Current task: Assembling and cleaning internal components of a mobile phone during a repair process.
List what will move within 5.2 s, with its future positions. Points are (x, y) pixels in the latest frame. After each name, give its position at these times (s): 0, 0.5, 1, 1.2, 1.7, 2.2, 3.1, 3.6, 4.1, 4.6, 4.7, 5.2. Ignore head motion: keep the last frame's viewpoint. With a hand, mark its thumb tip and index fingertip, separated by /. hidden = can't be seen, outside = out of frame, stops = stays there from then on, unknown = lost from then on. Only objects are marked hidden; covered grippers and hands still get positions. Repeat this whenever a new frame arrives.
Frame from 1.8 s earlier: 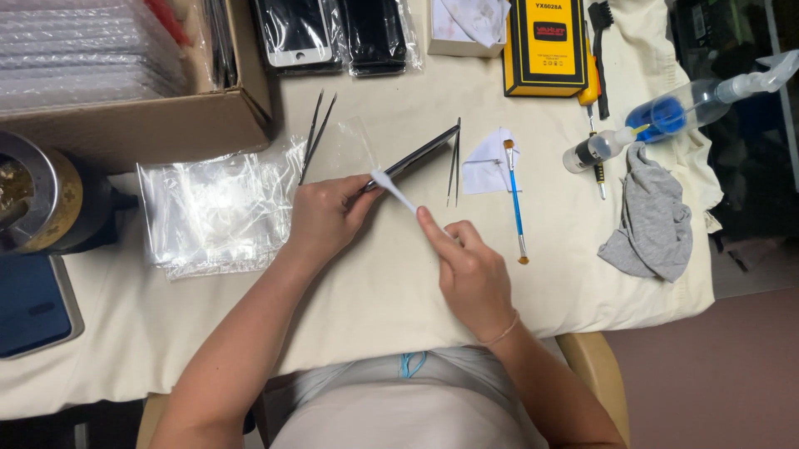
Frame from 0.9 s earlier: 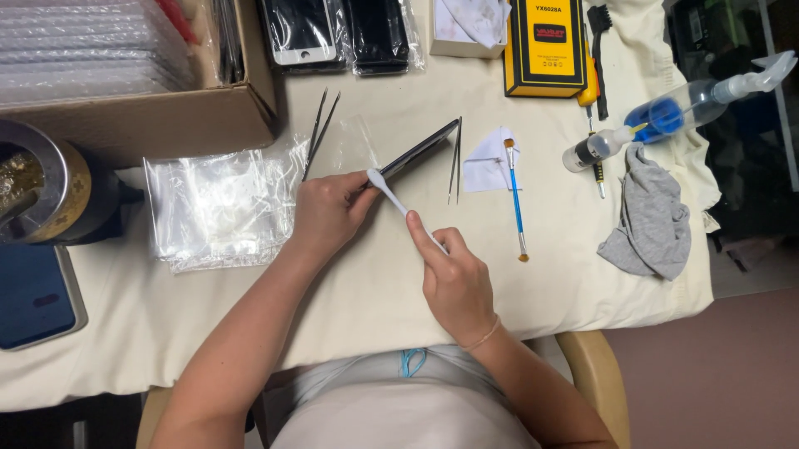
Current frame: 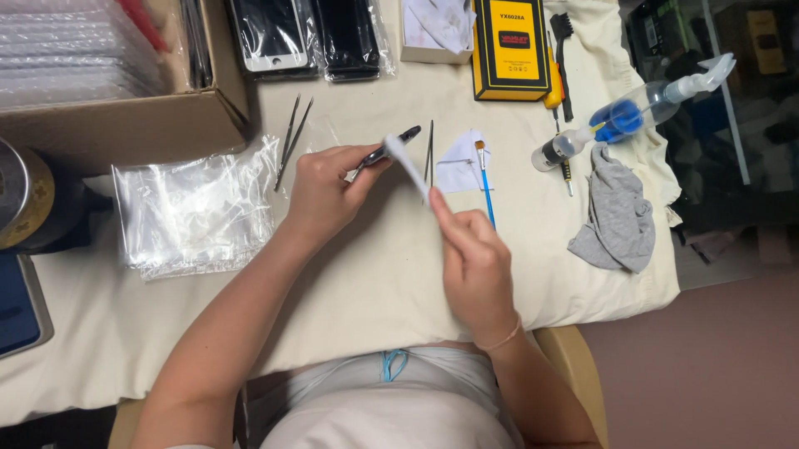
smartphone with back cover removed: (388, 148) (388, 157) (380, 198) (380, 199) (383, 194) (382, 194) (382, 194) (383, 191) (383, 192) (356, 176) (355, 178) (336, 170)
white toothbrush: (426, 191) (473, 162) (441, 177) stops
black tweezers: (429, 155) (429, 155) (429, 155) (430, 151) (481, 135) (488, 171) (445, 198) (458, 183) (468, 168) (361, 258) (357, 255) (396, 247)
small white wipe: (462, 163) (462, 163) (462, 163) (462, 163) (431, 159) (447, 143) stops
left hand: (384, 160)/(389, 149) (386, 163)/(392, 155) (371, 202)/(383, 194) (371, 206)/(383, 198) (371, 202)/(381, 193) (372, 202)/(382, 193) (375, 202)/(386, 193) (380, 208)/(391, 192) (373, 204)/(386, 191) (350, 186)/(353, 175) (347, 185)/(347, 172) (316, 162)/(317, 153)
right hand: (452, 229)/(435, 192) (486, 212)/(482, 172) (444, 177)/(463, 187) (433, 171)/(445, 173) (472, 143)/(484, 131) (482, 176)/(488, 170) (420, 194)/(423, 195) (433, 180)/(432, 184) (439, 173)/(442, 174) (345, 255)/(354, 260) (341, 254)/(347, 258) (377, 243)/(388, 246)

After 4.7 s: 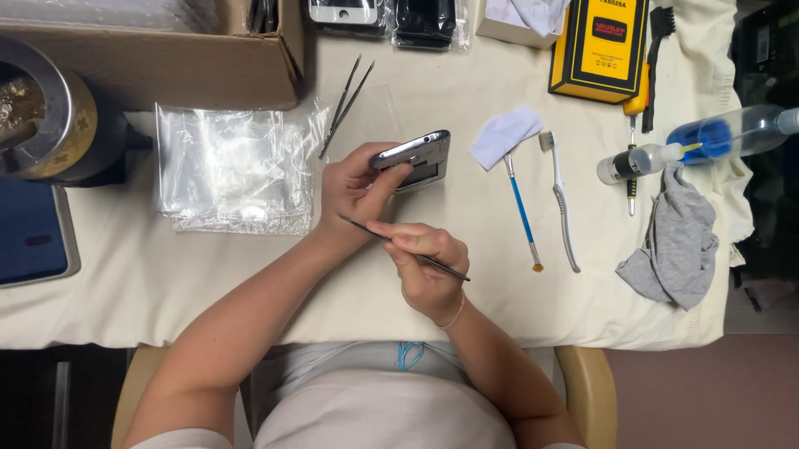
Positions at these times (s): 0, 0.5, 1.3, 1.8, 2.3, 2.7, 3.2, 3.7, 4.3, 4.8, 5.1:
smartphone with back cover removed: (413, 160) (395, 148) (416, 162) (409, 154) (399, 148) (440, 153) (376, 171) (498, 176) (500, 139) (494, 166) (502, 172)
black tweezers: (406, 247) (446, 243) (509, 252) (507, 241) (540, 229) (446, 258) (466, 216) (473, 228) stops
clear plastic sleeve: (365, 125) (365, 125) (365, 125) (365, 125) (365, 125) (365, 125) (365, 125) (365, 125) (361, 151) (384, 208) (351, 214)
left hand: (402, 166)/(406, 152) (375, 136)/(377, 125) (395, 162)/(382, 126) (393, 157)/(364, 113) (387, 153)/(346, 108) (425, 155)/(382, 112) (377, 181)/(281, 109) (423, 160)/(419, 134) (401, 155)/(402, 147) (412, 205)/(414, 181) (416, 177)/(414, 188)
right hand: (387, 241)/(394, 247) (426, 236)/(438, 240) (499, 243)/(515, 242) (488, 225)/(498, 234) (529, 220)/(541, 227) (433, 248)/(445, 253) (459, 226)/(475, 207) (525, 208)/(528, 189) (540, 151)/(535, 137) (540, 173)/(528, 159) (549, 179)/(537, 164)

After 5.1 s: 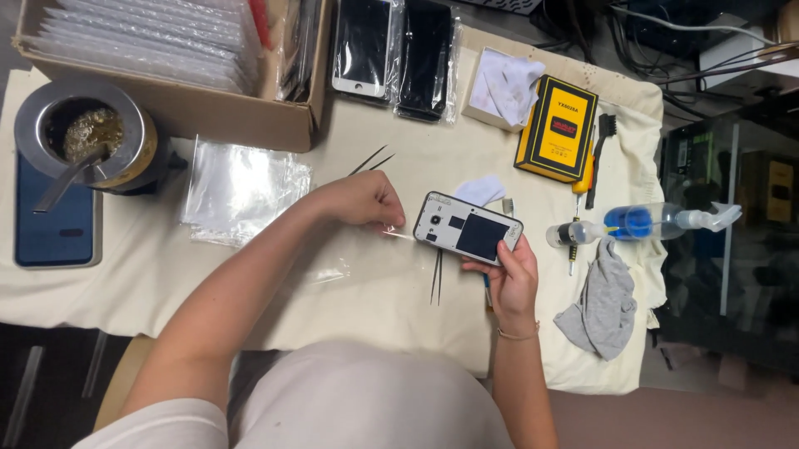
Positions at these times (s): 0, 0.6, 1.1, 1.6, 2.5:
smartphone with back cover removed: (468, 229) (466, 241) (446, 249) (445, 183) (419, 208)
clear plastic sleeve: (343, 249) (370, 250) (386, 255) (423, 222) (400, 236)
left hand: (399, 225)/(396, 233) (413, 212)/(416, 223) (421, 237)/(433, 228) (424, 176)/(430, 155) (413, 200)/(417, 183)
right hand: (503, 241)/(496, 227) (502, 248)/(498, 233) (483, 245)/(476, 230) (461, 201)/(477, 171) (445, 209)/(450, 201)

